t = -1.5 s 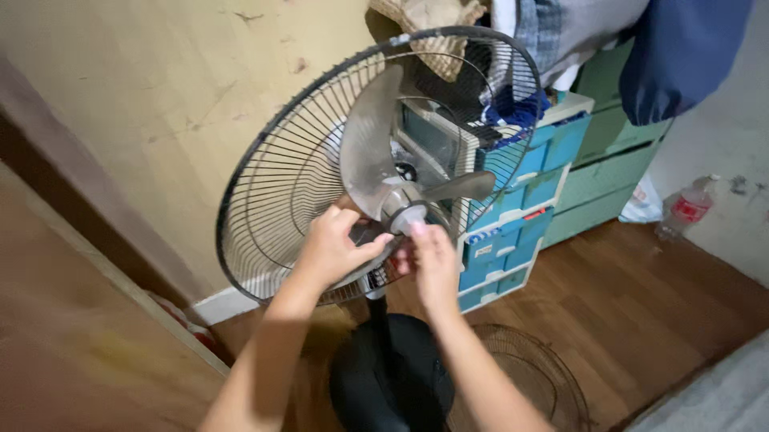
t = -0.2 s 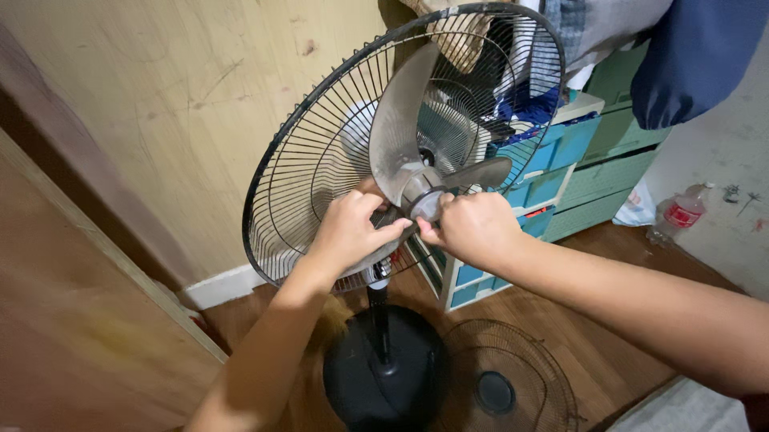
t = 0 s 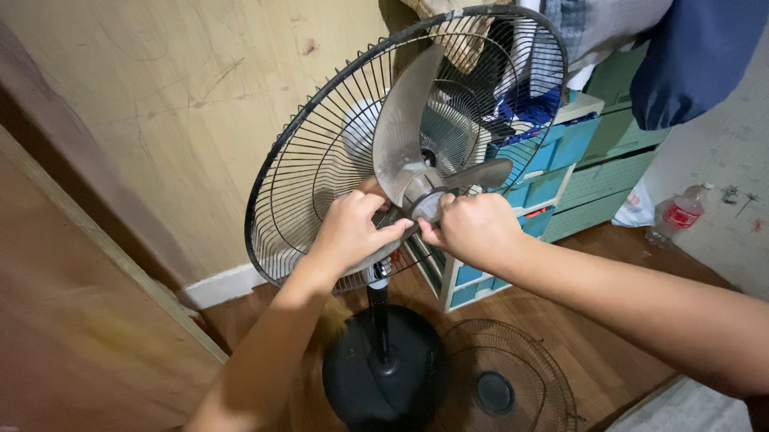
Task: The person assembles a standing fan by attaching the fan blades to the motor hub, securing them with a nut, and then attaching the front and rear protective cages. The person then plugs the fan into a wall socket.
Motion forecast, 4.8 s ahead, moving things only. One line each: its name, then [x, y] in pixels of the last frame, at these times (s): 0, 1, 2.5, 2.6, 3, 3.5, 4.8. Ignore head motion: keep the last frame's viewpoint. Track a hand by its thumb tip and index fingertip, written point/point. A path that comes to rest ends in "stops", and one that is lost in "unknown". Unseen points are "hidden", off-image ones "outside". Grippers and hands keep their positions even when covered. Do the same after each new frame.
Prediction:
black wire front fan cage with round badge: [493, 392] [493, 392] [487, 415] [489, 415] [502, 401] [505, 407] outside
round grey fan blade nut: [430, 209] [545, 227] stops
left hand: [409, 227]/[387, 208] [386, 279]/[350, 236] outside outside outside outside unknown
right hand: [421, 227]/[455, 216] [473, 265]/[503, 236] [571, 421]/[580, 424] [573, 421]/[580, 416] [600, 414]/[596, 412] [605, 401]/[590, 409] outside

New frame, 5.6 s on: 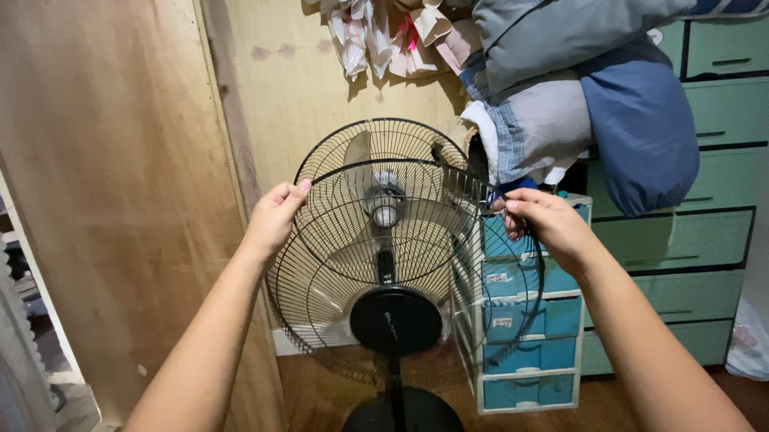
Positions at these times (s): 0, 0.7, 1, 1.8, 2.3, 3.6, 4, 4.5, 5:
black wire front fan cage with round badge: [395, 312] [361, 254] [346, 260] [376, 264] [417, 238] [350, 236] [320, 242] [366, 283] [361, 296]
left hand: [304, 184]/[306, 204] [249, 287]/[261, 290] [306, 327]/[316, 330] [307, 337]/[307, 335] [298, 263]/[306, 259] [242, 277]/[248, 283] [312, 345]/[323, 338] [260, 263]/[238, 251] [248, 205]/[251, 226]
right hand: [512, 203]/[498, 207] [501, 291]/[484, 291] [470, 278]/[474, 268] [485, 224]/[499, 205] [513, 276]/[503, 288] [441, 314]/[428, 313] [426, 279]/[438, 270] [441, 231]/[458, 214] [476, 176]/[473, 152]

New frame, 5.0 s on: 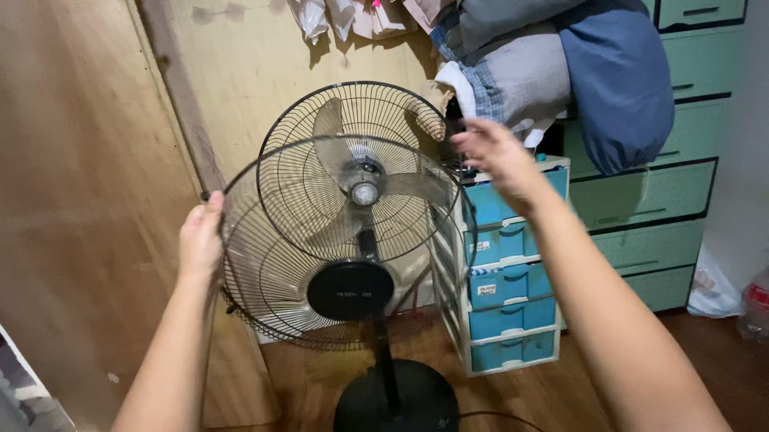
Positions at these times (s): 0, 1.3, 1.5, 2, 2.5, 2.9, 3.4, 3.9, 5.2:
black wire front fan cage with round badge: [350, 284] [298, 189] [295, 267] [395, 260] [377, 206] [378, 206] [375, 210] [369, 208] [375, 212]
left hand: [215, 195]/[222, 218] [193, 258]/[216, 242] [263, 360]/[280, 364] [243, 224]/[270, 222] [261, 181]/[272, 189] [269, 185]/[268, 193] [268, 192]/[267, 201] [267, 193]/[266, 200] [282, 191]/[284, 191]
right hand: [469, 150]/[463, 124] [431, 250]/[427, 245] [432, 204]/[426, 205] [383, 127]/[388, 132] [366, 89]/[368, 88] [361, 95]/[365, 96] [360, 101]/[361, 101] [360, 105]/[362, 105] [385, 111]/[391, 106]

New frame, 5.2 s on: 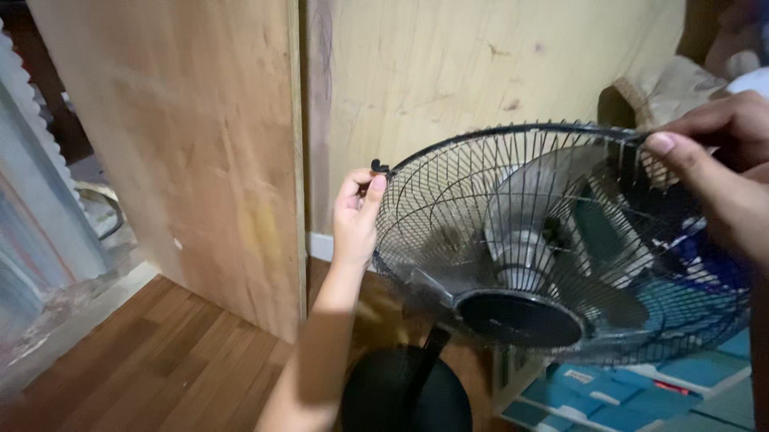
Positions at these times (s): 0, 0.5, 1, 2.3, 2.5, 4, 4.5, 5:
black wire front fan cage with round badge: [521, 312] [529, 326] [530, 323] [533, 311] [538, 313] [487, 301] [505, 308] [504, 313]
left hand: [380, 183]/[382, 180] [389, 191]/[392, 197] [395, 187]/[389, 171] [445, 266]/[383, 168] [447, 270]/[386, 173] [401, 253]/[352, 170] [395, 255]/[346, 172] [397, 262]/[346, 174]
right hand: [656, 144]/[671, 134] [655, 152]/[656, 164] unknown

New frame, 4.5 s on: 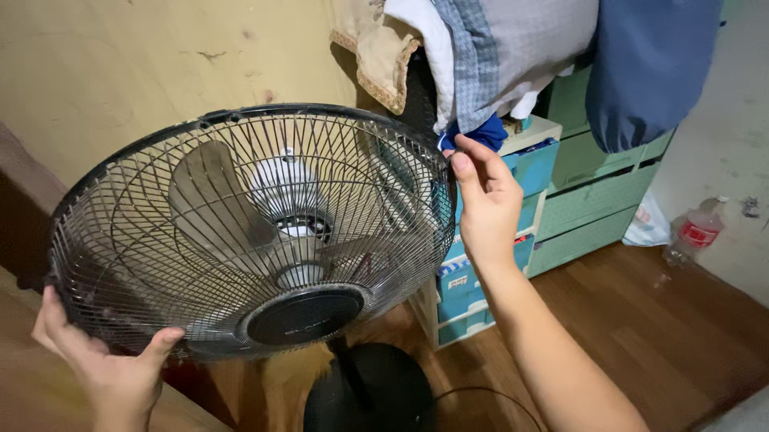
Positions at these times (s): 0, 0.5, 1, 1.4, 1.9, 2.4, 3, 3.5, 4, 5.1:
black wire front fan cage with round badge: [304, 310] [304, 316] [303, 311] [305, 309] [307, 308] [308, 307] [319, 302] [319, 304] [311, 319] [304, 344]
left hand: [187, 327]/[43, 291] [190, 335]/[33, 297] [184, 333]/[31, 297] [181, 325]/[40, 289] [186, 322]/[48, 292] [192, 328]/[50, 303] [203, 325]/[58, 305] [200, 325]/[57, 302] [202, 338]/[35, 307] [228, 340]/[71, 294]
right hand: [458, 156]/[455, 142] [463, 156]/[455, 148] [456, 150]/[453, 145] [446, 151]/[444, 138] [440, 153]/[442, 147] [449, 251]/[438, 254] [448, 245]/[437, 246] [454, 253]/[441, 245] [489, 200]/[489, 188] [101, 264]/[111, 238]

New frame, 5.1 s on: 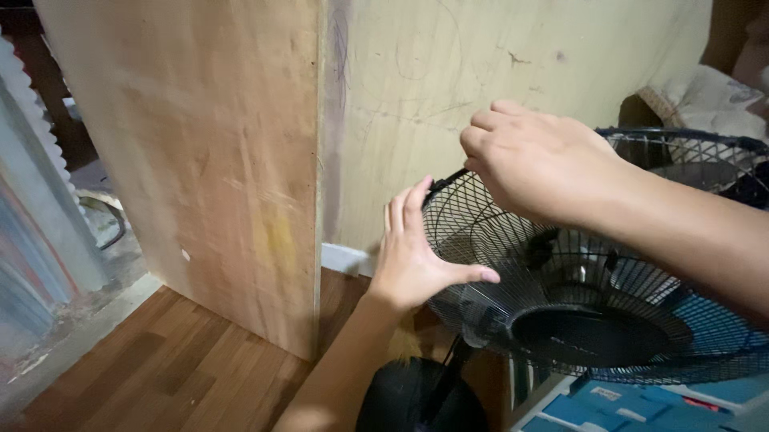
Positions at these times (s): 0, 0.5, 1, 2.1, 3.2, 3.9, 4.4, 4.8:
black wire front fan cage with round badge: [589, 330] [601, 325] [582, 343] [558, 260] [633, 307] [535, 279] [506, 282] [536, 238]
left hand: [493, 280]/[421, 175] [494, 279]/[423, 183] [425, 258]/[385, 212] [416, 278]/[407, 266] [413, 279]/[446, 268] [395, 278]/[424, 249] [389, 278]/[408, 252] [395, 275]/[414, 267]
right hand: [475, 167]/[484, 153] [486, 166]/[482, 146] [541, 212]/[537, 204] [661, 383]/[616, 327] [675, 395]/[643, 332] [687, 374]/[660, 336] [652, 366]/[649, 343] [534, 333]/[538, 316]

